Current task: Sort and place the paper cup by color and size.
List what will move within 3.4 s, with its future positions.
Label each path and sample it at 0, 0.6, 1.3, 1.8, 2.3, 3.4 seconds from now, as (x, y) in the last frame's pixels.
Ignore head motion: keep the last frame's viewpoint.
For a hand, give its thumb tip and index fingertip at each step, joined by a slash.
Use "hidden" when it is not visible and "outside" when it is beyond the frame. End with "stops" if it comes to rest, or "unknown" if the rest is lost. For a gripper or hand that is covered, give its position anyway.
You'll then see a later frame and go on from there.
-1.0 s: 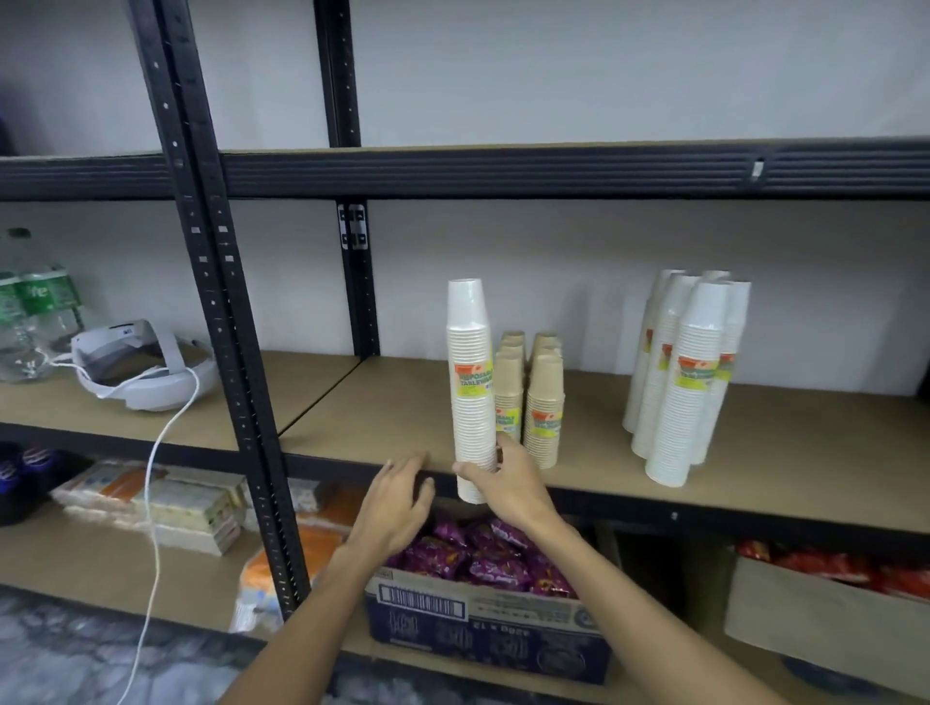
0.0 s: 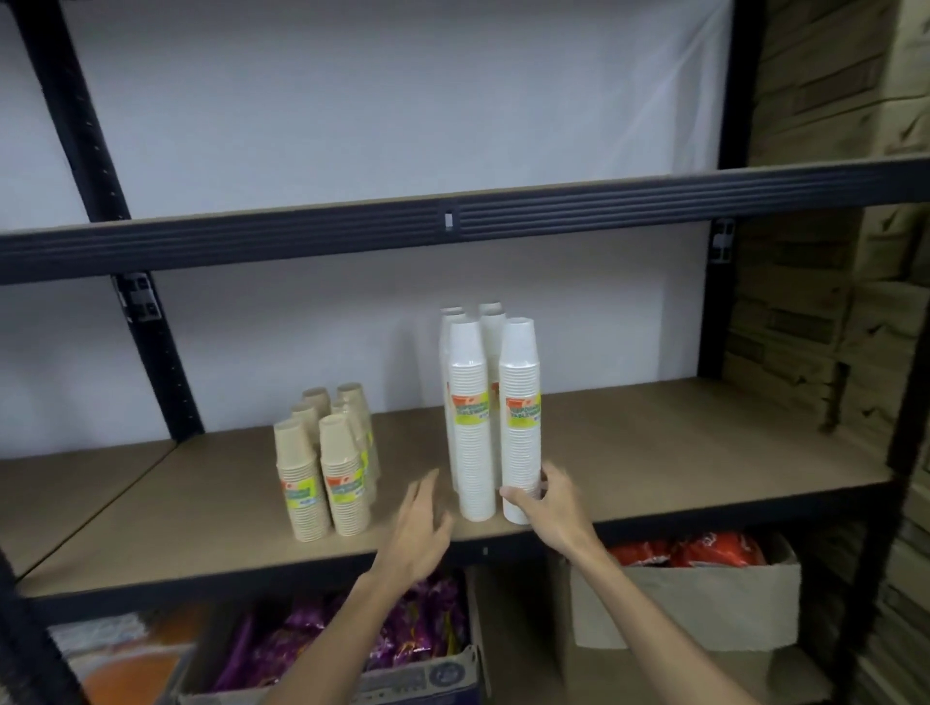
left hand: (447, 511)/(433, 465) (489, 490)/(465, 428) (505, 431)/(446, 353) (500, 435)/(466, 366) (442, 415)/(389, 346) (320, 476)/(297, 399)
right hand: (501, 488)/(519, 467) (498, 503)/(524, 430) (500, 466)/(518, 360) (501, 465)/(505, 372) (451, 402)/(465, 344) (324, 495)/(331, 395)

